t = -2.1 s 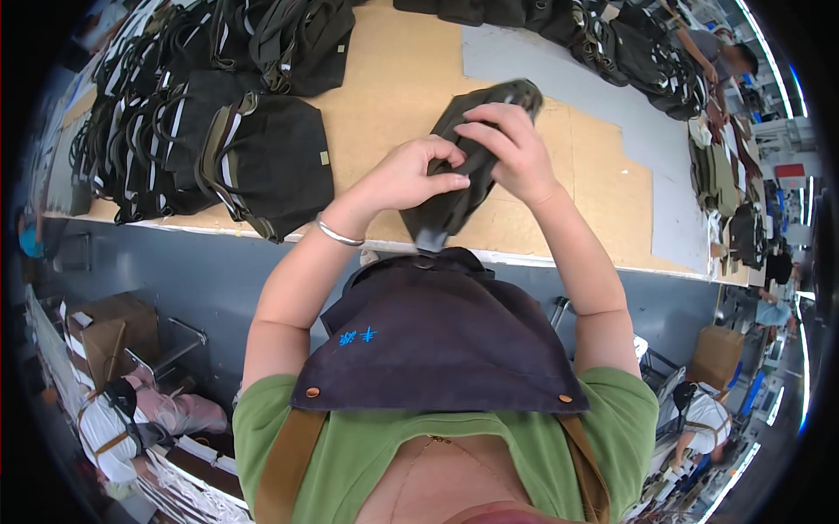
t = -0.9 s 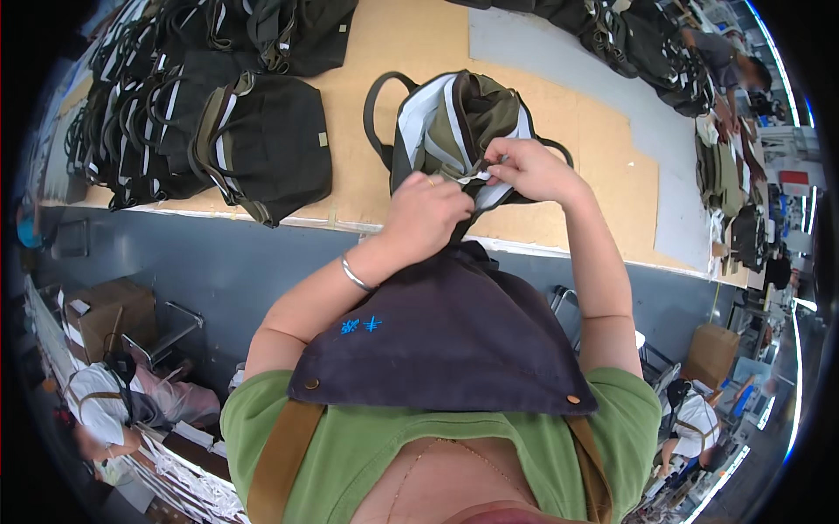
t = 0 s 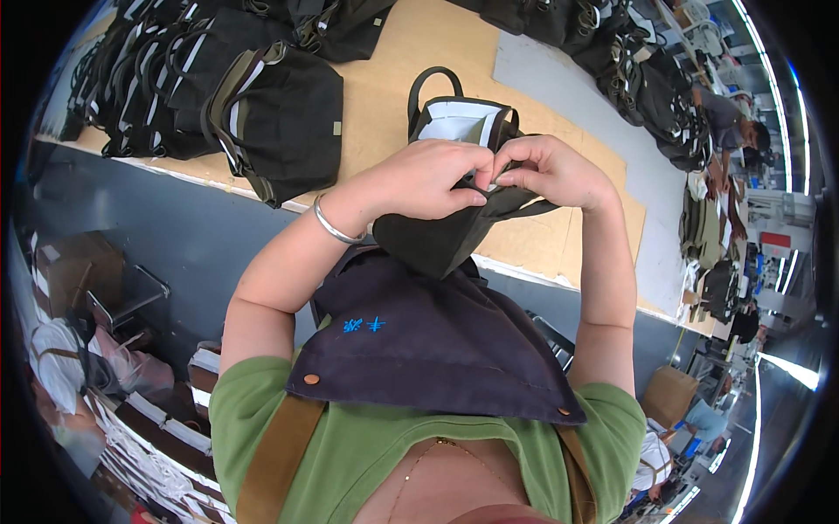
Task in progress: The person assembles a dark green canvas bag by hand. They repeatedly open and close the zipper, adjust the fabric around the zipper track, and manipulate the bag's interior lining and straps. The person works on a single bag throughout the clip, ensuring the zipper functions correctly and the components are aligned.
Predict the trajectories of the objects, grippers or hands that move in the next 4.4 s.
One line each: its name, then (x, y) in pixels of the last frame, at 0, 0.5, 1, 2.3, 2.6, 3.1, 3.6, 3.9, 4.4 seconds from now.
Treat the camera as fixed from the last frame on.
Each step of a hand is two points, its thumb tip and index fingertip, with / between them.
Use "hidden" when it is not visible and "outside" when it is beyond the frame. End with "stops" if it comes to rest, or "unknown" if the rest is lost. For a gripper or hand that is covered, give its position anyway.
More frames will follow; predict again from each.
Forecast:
dark green canvas bag: (452, 196) (449, 195) (448, 197) (447, 197) (448, 197) (448, 197) (445, 191) (448, 185) (443, 176)
left hand: (476, 201)/(474, 182) (479, 197)/(470, 184) (481, 196)/(464, 187) (477, 192)/(456, 185) (478, 195)/(460, 186) (476, 200)/(461, 186) (472, 195)/(465, 187) (479, 194)/(469, 185) (485, 182)/(474, 166)
right hand: (502, 184)/(491, 179) (501, 187)/(492, 180) (504, 189)/(493, 183) (502, 183)/(492, 180) (505, 197)/(496, 188) (499, 195)/(493, 188) (502, 181)/(485, 175) (497, 163)/(486, 166) (494, 153)/(486, 150)

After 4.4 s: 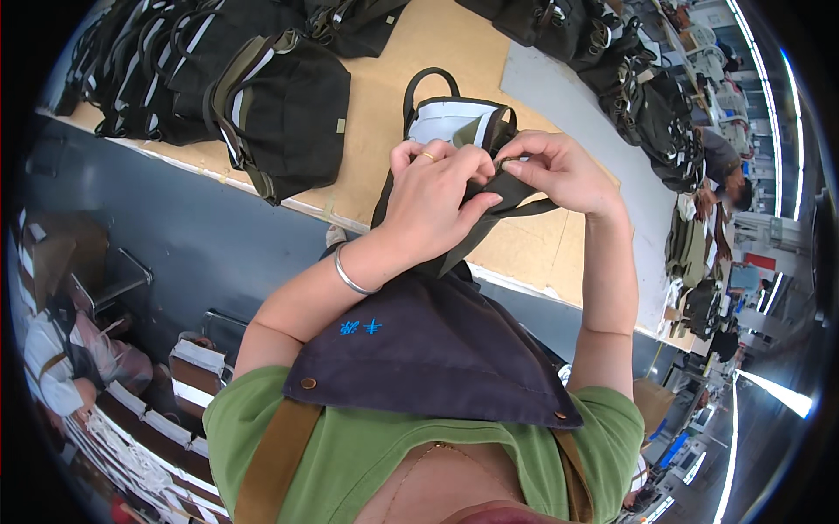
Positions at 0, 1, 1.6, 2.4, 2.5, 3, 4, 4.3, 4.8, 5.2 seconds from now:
left hand: (494, 197)/(486, 181) (494, 181)/(479, 181) (492, 185)/(478, 183) (498, 211)/(489, 194) (497, 211)/(491, 196) (481, 196)/(481, 193) (487, 193)/(477, 187) (492, 186)/(482, 178) (468, 168)/(468, 154) (456, 162)/(453, 157)
right hand: (505, 169)/(497, 165) (512, 172)/(505, 169) (509, 178)/(506, 172) (509, 181)/(510, 175) (510, 181)/(511, 175) (508, 182)/(509, 174) (503, 179)/(503, 170) (506, 177)/(504, 170) (489, 167)/(494, 146) (477, 165)/(486, 145)

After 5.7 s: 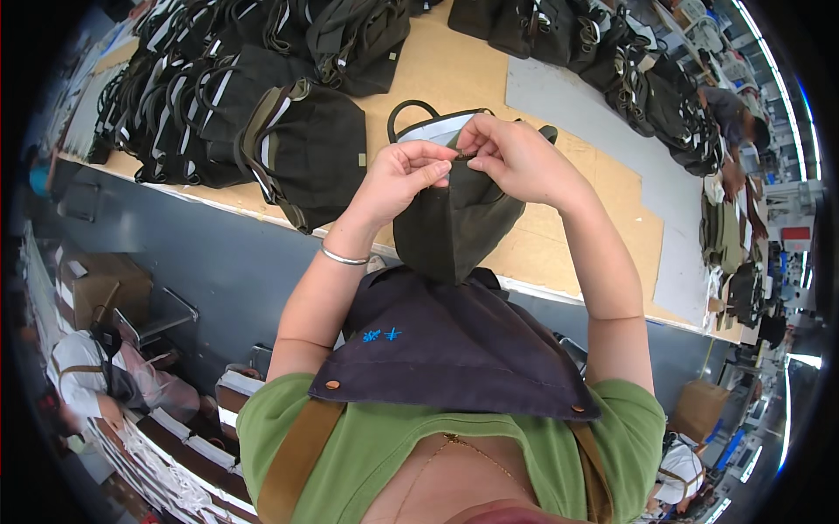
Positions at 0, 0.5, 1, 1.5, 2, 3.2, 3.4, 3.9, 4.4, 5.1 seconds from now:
dark green canvas bag: (456, 203) (456, 202) (457, 201) (458, 199) (457, 203) (477, 179) (478, 176) (475, 177) (487, 200) (492, 205)
left hand: (446, 161)/(456, 155) (448, 173)/(442, 160) (456, 174)/(448, 169) (458, 171)/(452, 172) (459, 169)/(456, 159) (485, 197)/(477, 192) (491, 192)/(487, 189) (448, 238)/(459, 231) (474, 200)/(474, 192) (470, 210)/(467, 192)
right hand: (476, 161)/(468, 147) (468, 158)/(463, 153) (469, 162)/(468, 157) (471, 162)/(470, 158) (472, 164)/(465, 158) (535, 207)/(529, 198) (503, 205)/(511, 189) (484, 222)/(479, 220) (505, 204)/(499, 198) (503, 204)/(503, 199)

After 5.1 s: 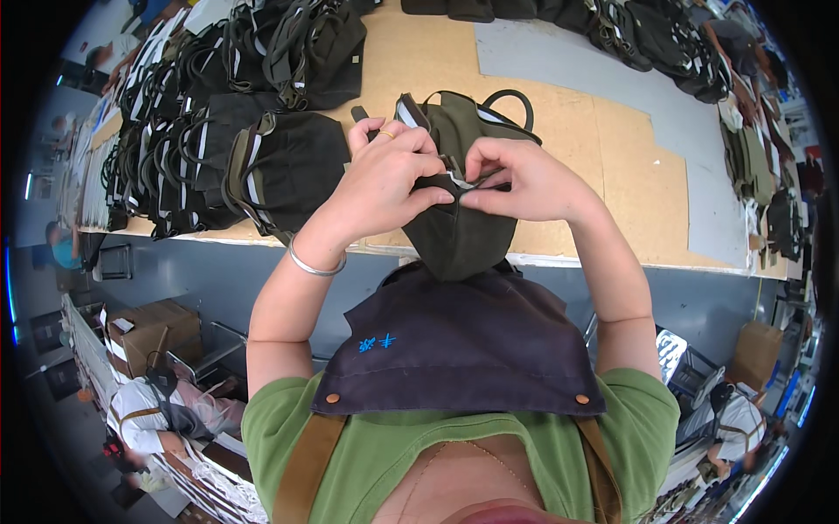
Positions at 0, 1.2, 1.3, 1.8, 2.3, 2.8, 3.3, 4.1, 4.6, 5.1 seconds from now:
left hand: (440, 200)/(432, 182) (442, 198)/(447, 180) (440, 195)/(444, 180) (447, 207)/(451, 200) (435, 193)/(431, 174) (433, 196)/(425, 179) stops
right hand: (473, 186)/(472, 180) (473, 176)/(460, 160) (476, 179)/(459, 163) (461, 163)/(476, 149) (461, 188)/(466, 178) (454, 180)/(465, 176) (461, 181)/(458, 174) (464, 186)/(455, 183) (466, 190)/(456, 187) (462, 195)/(462, 195)

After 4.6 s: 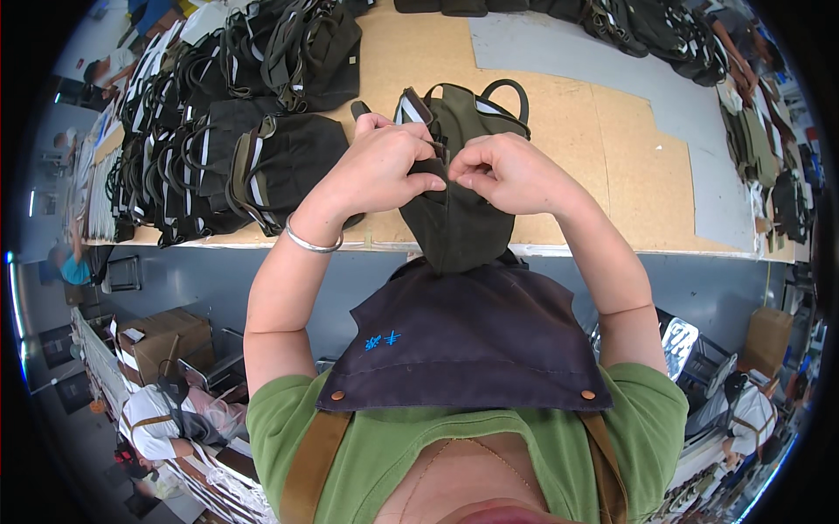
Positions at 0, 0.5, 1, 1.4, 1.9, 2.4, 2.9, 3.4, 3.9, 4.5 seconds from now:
left hand: (432, 192)/(422, 175) (436, 191)/(425, 173) (444, 165)/(434, 158) (446, 163)/(434, 158) (447, 161)/(434, 158) (443, 164)/(433, 161) (439, 165)/(429, 164) (439, 167)/(429, 165) (435, 168)/(427, 165) (440, 166)/(433, 160)
right hand: (467, 180)/(458, 178) (464, 186)/(463, 186) (467, 170)/(474, 175) (471, 163)/(474, 173) (469, 161)/(471, 170) (468, 166)/(471, 174) (463, 172)/(470, 177) (457, 182)/(473, 186) (462, 177)/(457, 179) (461, 180)/(458, 181)

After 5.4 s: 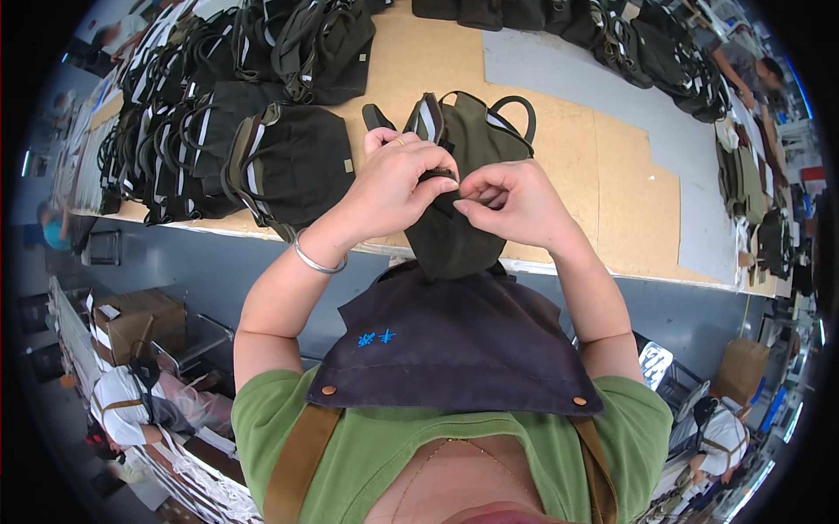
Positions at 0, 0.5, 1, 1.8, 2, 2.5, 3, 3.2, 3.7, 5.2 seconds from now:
dark green canvas bag: (459, 187) (460, 187) (455, 192) (442, 199) (441, 199) (441, 197) (453, 154) (449, 151) (563, 170) (673, 141)
dark green canvas bag: (292, 164) (292, 164) (292, 164) (292, 164) (292, 164) (292, 164) (292, 164) (292, 164) (292, 164) (317, 162)
left hand: (445, 185)/(445, 179) (434, 198)/(432, 190) (436, 198)/(440, 183) (428, 176)/(429, 173) (433, 178)/(438, 176) (441, 207)/(442, 201) (397, 189)/(385, 161) (442, 201)/(430, 166) (493, 205)/(492, 176) (296, 179)/(281, 169)
right hand: (465, 205)/(465, 196) (501, 207)/(501, 183) (493, 187)/(490, 186) (489, 180)/(477, 175) (475, 181)/(466, 177) (470, 209)/(469, 200) (535, 176)/(550, 155) (469, 167)/(487, 132) (592, 154)/(591, 140) (448, 178)/(439, 168)

